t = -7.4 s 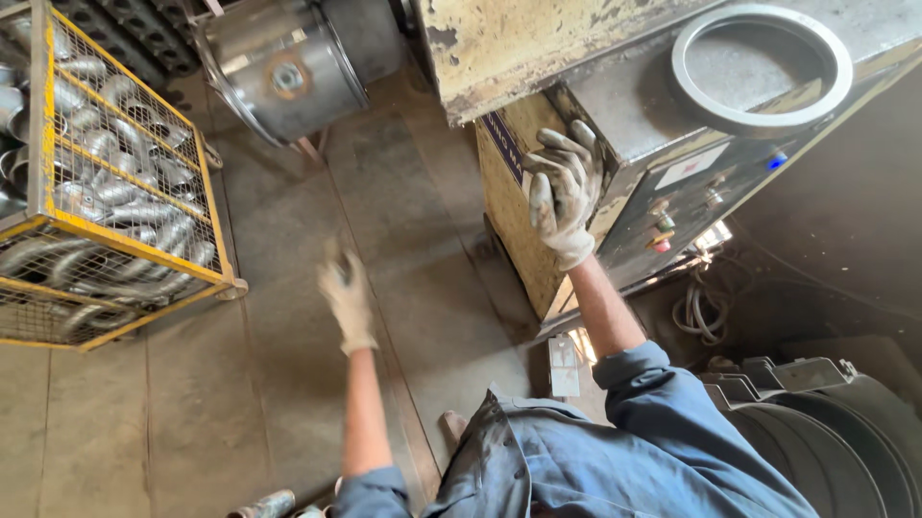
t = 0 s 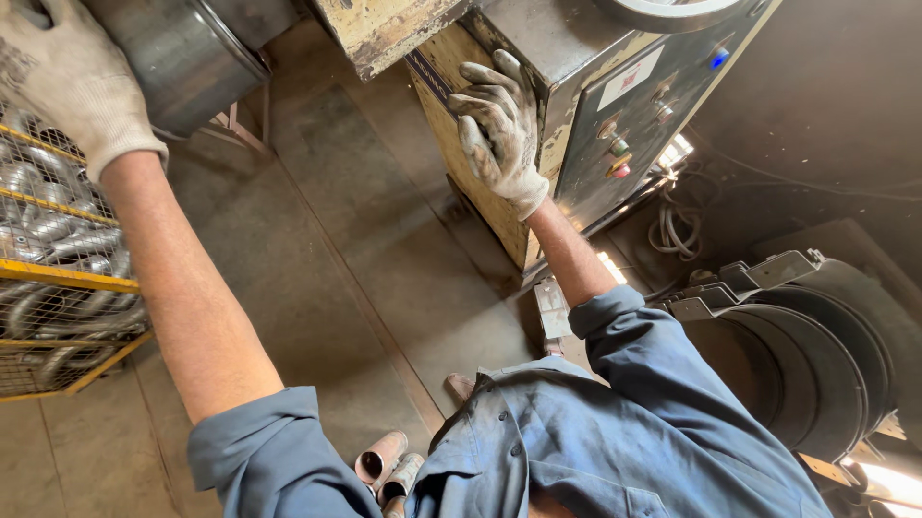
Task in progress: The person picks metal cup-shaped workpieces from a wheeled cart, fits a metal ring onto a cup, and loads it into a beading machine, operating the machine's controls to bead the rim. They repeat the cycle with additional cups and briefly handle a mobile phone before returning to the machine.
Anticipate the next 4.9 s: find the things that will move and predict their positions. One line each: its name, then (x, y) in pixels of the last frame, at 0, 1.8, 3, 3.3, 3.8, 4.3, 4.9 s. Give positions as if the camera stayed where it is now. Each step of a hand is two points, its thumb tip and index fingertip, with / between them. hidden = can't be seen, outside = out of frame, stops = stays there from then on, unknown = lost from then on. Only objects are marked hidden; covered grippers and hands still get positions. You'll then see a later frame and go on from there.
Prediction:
short steel cylindrical cup: (180, 60) (215, 39) (162, 86) (164, 94) (170, 104) (178, 96) (205, 81)
left hand: outside/(50, 7) (140, 36)/(120, 26) (165, 145)/(122, 126) (142, 144)/(87, 123) (132, 143)/(91, 119) (167, 145)/(120, 124) (201, 143)/(191, 139)
right hand: (464, 119)/(456, 100) (483, 89)/(474, 79) (456, 129)/(450, 104) (448, 138)/(445, 106) (447, 143)/(444, 102) (459, 126)/(452, 101) (445, 104)/(460, 61)

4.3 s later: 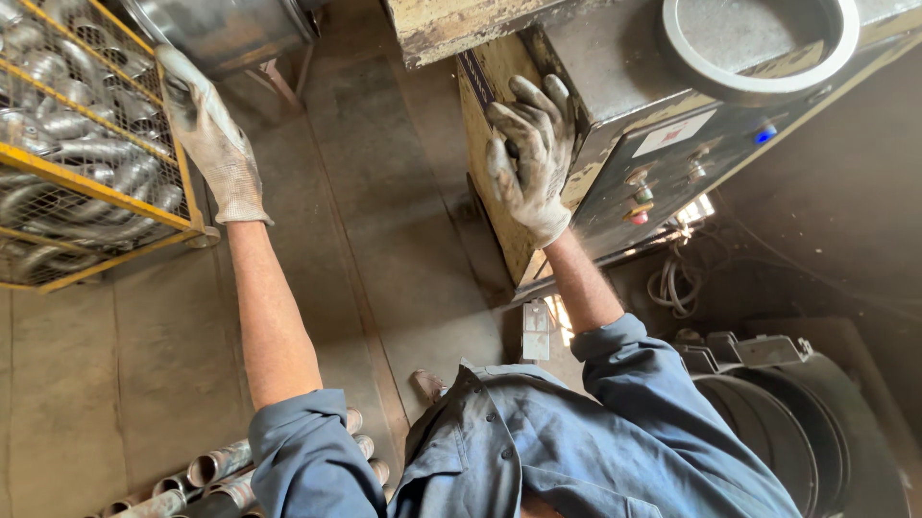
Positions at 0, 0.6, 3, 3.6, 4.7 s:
short steel cylindrical cup: (223, 29) (254, 22) (251, 359) (133, 350) outside
flat metal ring: (759, 32) (759, 32) hidden hidden (193, 196)
left hand: (200, 75)/(159, 42) (235, 82)/(226, 75) (241, 350)/(248, 359) (123, 363)/(126, 353) outside
right hand: (494, 135)/(494, 109) (486, 108)/(513, 71) unknown

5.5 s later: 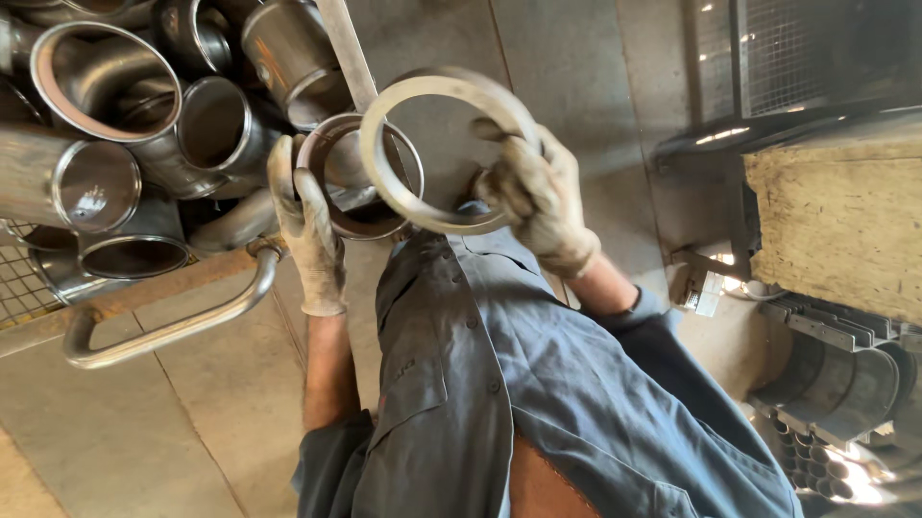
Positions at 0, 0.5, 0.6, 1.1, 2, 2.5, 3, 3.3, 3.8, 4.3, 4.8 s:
short steel cylindrical cup: (357, 176) (364, 176) (359, 175) (362, 176) (367, 181) (367, 174) (367, 181) (379, 175) (371, 164) (362, 159) (361, 161)
flat metal ring: (449, 151) (368, 177) (361, 177) (364, 180) (375, 187) (379, 167) (482, 149) (548, 119) (546, 134) (421, 144) (362, 164)
left hand: (300, 174)/(285, 142) (285, 168)/(295, 125) (279, 159)/(298, 124) (277, 157)/(295, 128) (291, 163)/(299, 131) (312, 151)/(281, 115) (398, 230)/(373, 184) (358, 196)/(356, 198) (321, 145)/(344, 133) (276, 151)/(300, 111) (274, 129)/(293, 93)
right hand: (520, 140)/(486, 127) (430, 172)/(429, 138) (425, 178)/(426, 145) (423, 181)/(429, 147) (434, 165)/(426, 148) (419, 145)/(416, 125) (535, 161)/(533, 140) (585, 140)/(594, 114) (595, 149)/(594, 127) (489, 121)/(457, 122) (427, 165)/(425, 135)

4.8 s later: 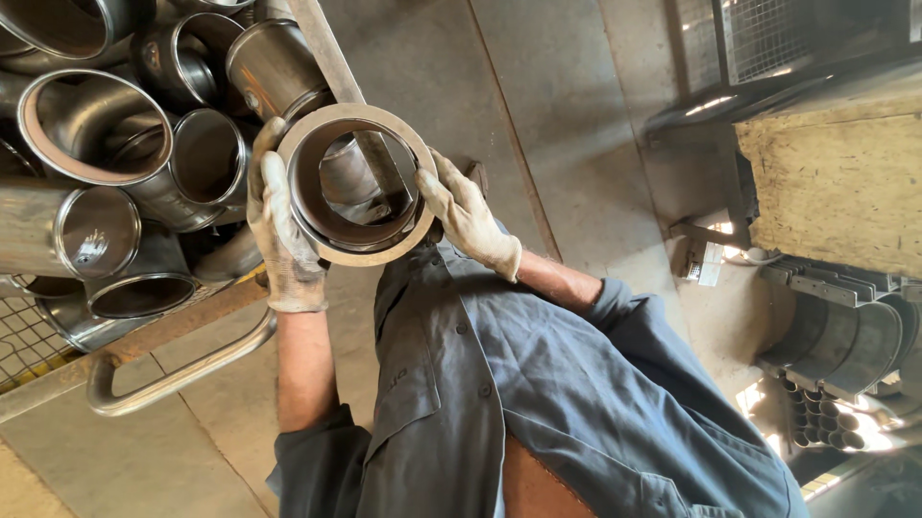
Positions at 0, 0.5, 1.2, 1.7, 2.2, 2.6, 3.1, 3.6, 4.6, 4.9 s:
short steel cylindrical cup: (354, 184) (363, 190) (376, 176) (138, 134) hidden hidden hidden hidden hidden hidden
flat metal ring: (356, 184) (363, 189) (463, 185) (574, 172) (549, 258) (583, 295) (685, 341) outside outside hidden
left hand: (263, 162)/(278, 121) (274, 157)/(290, 125) (402, 240)/(332, 178) (44, 201)/(28, 152) (394, 174)/(388, 130) (554, 245)/(550, 233) (535, 257)/(512, 251) (750, 240)/(725, 233) (683, 282)/(667, 281) (733, 211)/(726, 214)
right hand: (422, 179)/(417, 147) (425, 185)/(421, 154) (504, 163)/(490, 159) (571, 177)/(578, 168) (570, 257)/(573, 249) (621, 314)/(606, 312) (740, 383)/(719, 382) outside unknown

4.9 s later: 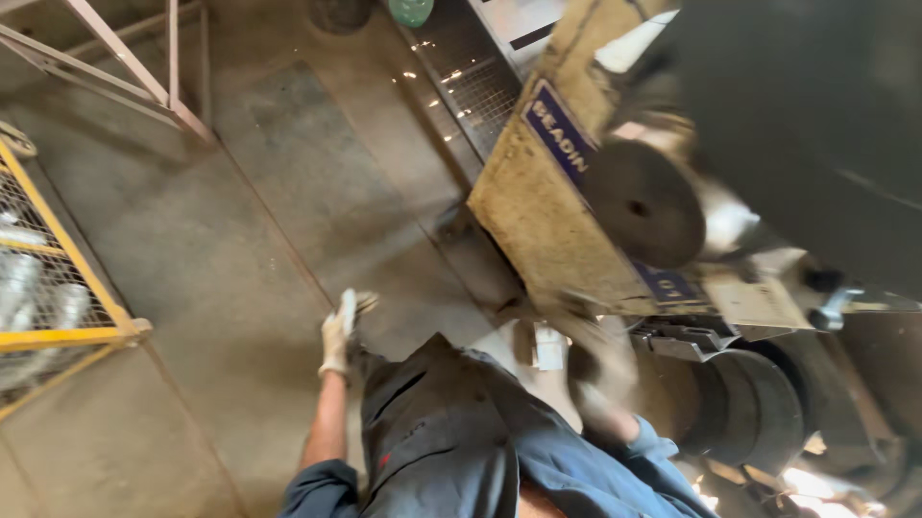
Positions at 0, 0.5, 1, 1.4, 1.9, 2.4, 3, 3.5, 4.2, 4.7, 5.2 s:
left hand: (350, 287)/(370, 291) (272, 205)/(288, 211) (20, 148)/(61, 170) (189, 186)/(192, 214) (146, 41)/(154, 64) (122, 28)/(146, 49) outside/(239, 0) outside outside outside outside
right hand: (581, 332)/(576, 273) (308, 212)/(258, 212) (286, 152)/(291, 158) (219, 24)/(225, 30) outside outside outside outside outside outside outside

